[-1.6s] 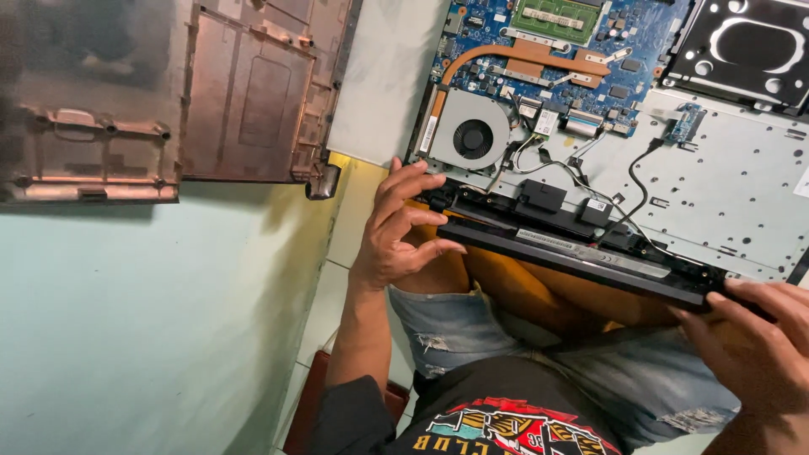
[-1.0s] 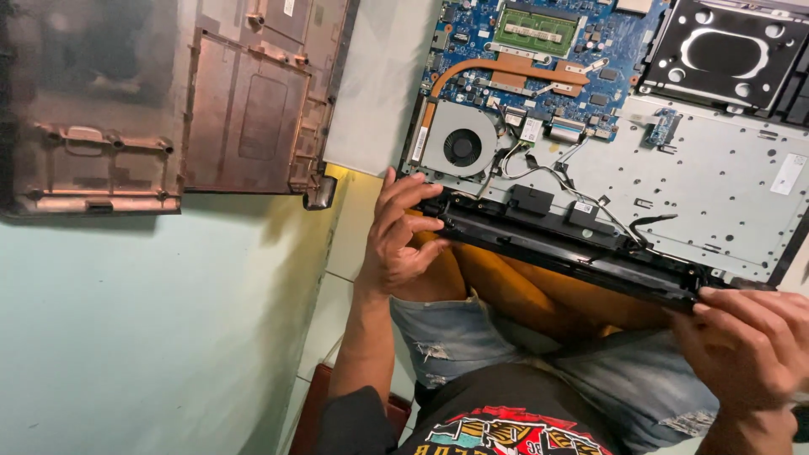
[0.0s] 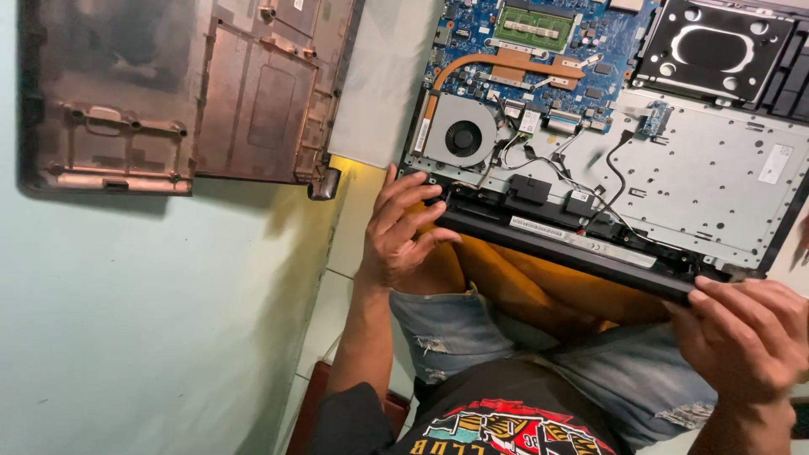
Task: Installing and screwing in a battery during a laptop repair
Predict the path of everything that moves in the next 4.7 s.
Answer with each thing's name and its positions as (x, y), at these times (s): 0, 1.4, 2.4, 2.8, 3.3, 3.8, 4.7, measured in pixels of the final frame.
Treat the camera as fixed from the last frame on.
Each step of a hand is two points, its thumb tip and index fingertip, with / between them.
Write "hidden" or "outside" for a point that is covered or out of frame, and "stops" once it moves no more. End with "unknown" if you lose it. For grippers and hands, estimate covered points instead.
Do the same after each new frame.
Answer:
long black laptop battery with yellow label: (565, 249) (562, 244) (565, 247) (571, 270) (577, 382) (485, 324) (569, 263)
left hand: (460, 234)/(444, 208) (460, 227)/(438, 203) (453, 221)/(450, 204) (448, 238)/(443, 225) (526, 308)/(543, 279) (563, 363)/(568, 339) (480, 237)/(498, 241)
right hand: (668, 303)/(690, 298) (670, 298)/(692, 298) (669, 296)/(692, 304) (685, 327)/(712, 333) outside (591, 383)/(631, 332) (669, 306)/(692, 284)

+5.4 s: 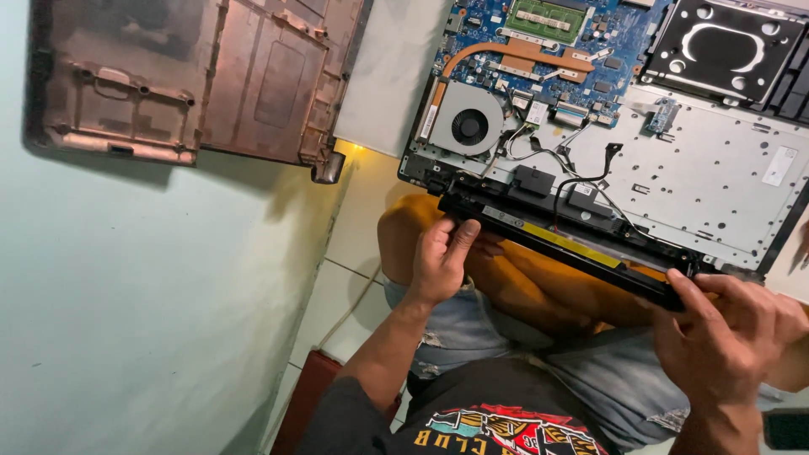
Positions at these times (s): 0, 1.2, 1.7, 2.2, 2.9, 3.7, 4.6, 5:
long black laptop battery with yellow label: (561, 252) (548, 243) (557, 236) (564, 228) (563, 230) (561, 224) (566, 229) (568, 228)
left hand: (476, 223)/(475, 242) (446, 223)/(460, 224) (452, 217)/(465, 225) (469, 211)/(465, 236) (462, 210)/(422, 163) (463, 211)/(433, 157) (480, 223)/(439, 159) (472, 216)/(443, 162)
right hand: (657, 297)/(675, 275) (664, 300)/(688, 294) (675, 291)/(704, 280) (681, 288)/(713, 272) (664, 287)/(720, 268) (663, 293)/(722, 276) (669, 289)/(722, 269) (678, 294)/(729, 272)

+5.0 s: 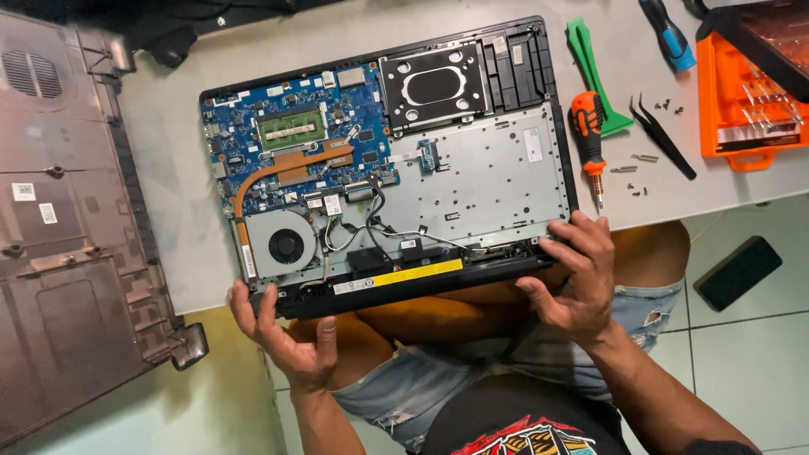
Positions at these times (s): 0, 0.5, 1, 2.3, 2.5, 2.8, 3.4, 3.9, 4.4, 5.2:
left hand: (327, 318)/(274, 288) (324, 322)/(271, 288) (324, 315)/(270, 286) (346, 305)/(270, 283) (352, 315)/(268, 288) (352, 321)/(264, 296) (352, 305)/(263, 292) (367, 309)/(281, 327) (356, 310)/(299, 303) (330, 315)/(299, 303)
right hand: (522, 283)/(545, 245) (523, 281)/(542, 237) (522, 281)/(539, 238) (525, 271)/(539, 234) (514, 278)/(546, 239) (525, 293)/(553, 252) (514, 267)/(548, 248) (509, 271)/(532, 253) (508, 275)/(532, 252) (520, 275)/(545, 254)

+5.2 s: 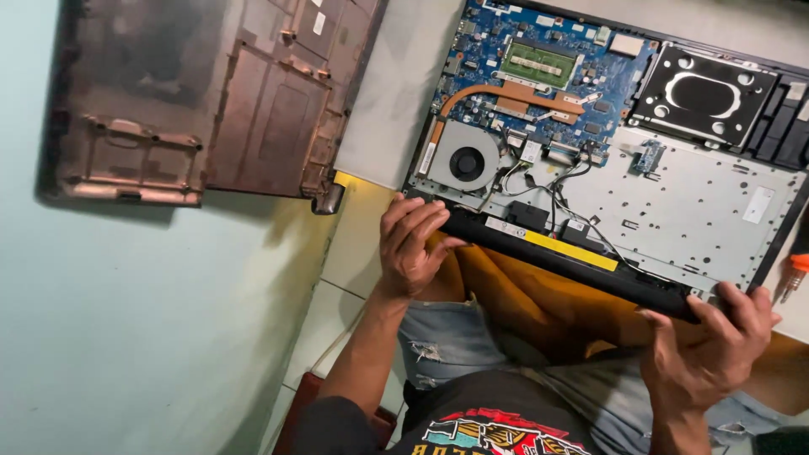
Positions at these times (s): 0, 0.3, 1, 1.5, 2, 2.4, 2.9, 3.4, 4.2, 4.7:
left hand: (462, 239)/(446, 214) (460, 241)/(444, 217) (465, 244)/(446, 219) (460, 249)/(446, 224) (463, 245)/(446, 221) (464, 242)/(443, 215) (457, 244)/(439, 223) (467, 256)/(439, 223) (469, 247)/(446, 216) (617, 346)/(603, 276)
right hand: (651, 307)/(692, 302) (659, 310)/(692, 302) (655, 311)/(694, 306) (655, 323)/(688, 319) (665, 307)/(702, 308) (661, 311)/(699, 304) (669, 316)/(698, 309) (665, 323)/(693, 310) (654, 310)/(714, 300) (664, 328)/(735, 318)

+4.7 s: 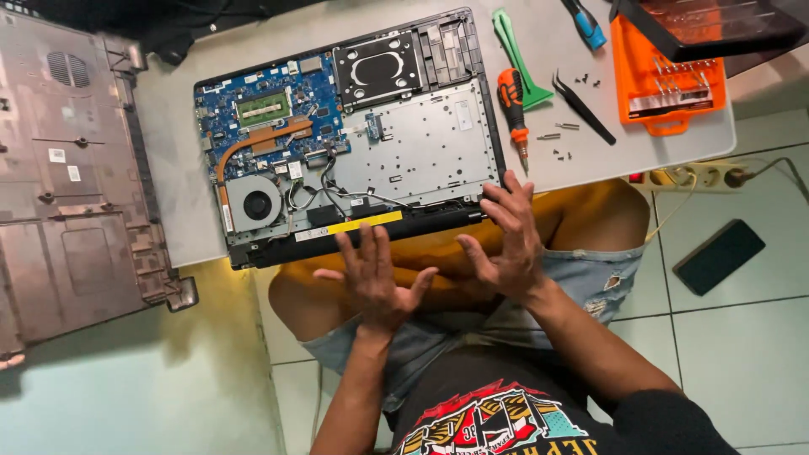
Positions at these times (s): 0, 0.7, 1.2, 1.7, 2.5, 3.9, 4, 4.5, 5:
orange and black screwdriver: (513, 112) (513, 112) (509, 94) (517, 86) (686, 153) (611, 244) (601, 251) (573, 256) (565, 258)
left hand: (435, 271)/(381, 227) (367, 275)/(310, 246) (438, 276)/(387, 229) (333, 277)/(279, 247) (418, 276)/(369, 232) (508, 291)/(496, 254) (499, 293)/(496, 268) (478, 300)/(473, 294) (472, 295)/(467, 288)
right hand: (456, 237)/(482, 201) (482, 235)/(500, 200) (491, 110)/(512, 75) (508, 98)/(530, 63) (704, 153)/(711, 109) (641, 249)/(656, 204) (621, 257)/(640, 210) (592, 263)/(614, 218) (575, 267)/(599, 222)

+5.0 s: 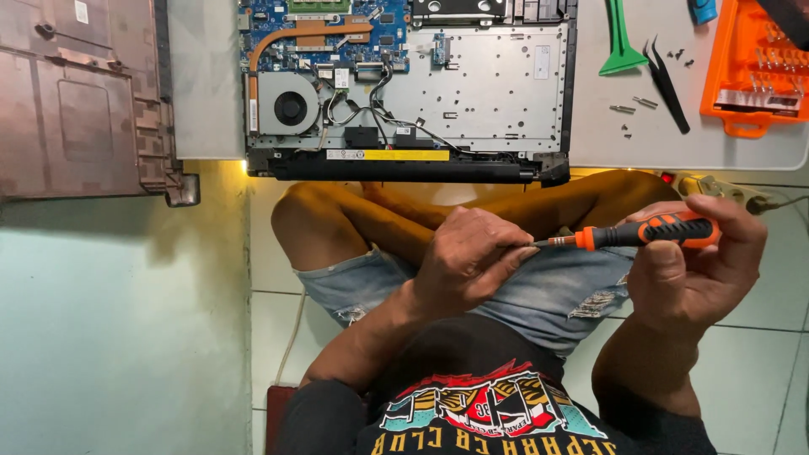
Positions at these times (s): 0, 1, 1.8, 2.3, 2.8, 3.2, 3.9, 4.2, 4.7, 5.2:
long black laptop battery with yellow label: (398, 166) (398, 166) (402, 151) (398, 149) (393, 150) (391, 154) stops
orange and black screwdriver: (637, 234) (605, 226) (610, 132) (567, 132) (541, 135) (538, 156) (533, 146) (530, 146) (535, 150) (539, 154)
left hand: (532, 252)/(529, 243) (521, 226)/(518, 218) (484, 181)/(477, 165) (485, 185)/(478, 166) (488, 185)/(477, 167) (487, 186)/(477, 168) (485, 188)/(474, 167) (485, 188)/(475, 167) (478, 185)/(473, 166) (479, 183)/(474, 167)
right hand: (659, 242)/(694, 201) (594, 262)/(672, 198) (600, 151)/(680, 107) (567, 138)/(614, 112) (550, 156)/(572, 127) (533, 186)/(557, 146) (528, 178)/(554, 135) (536, 178)/(549, 132) (537, 176)/(550, 136) (547, 179)/(549, 138)

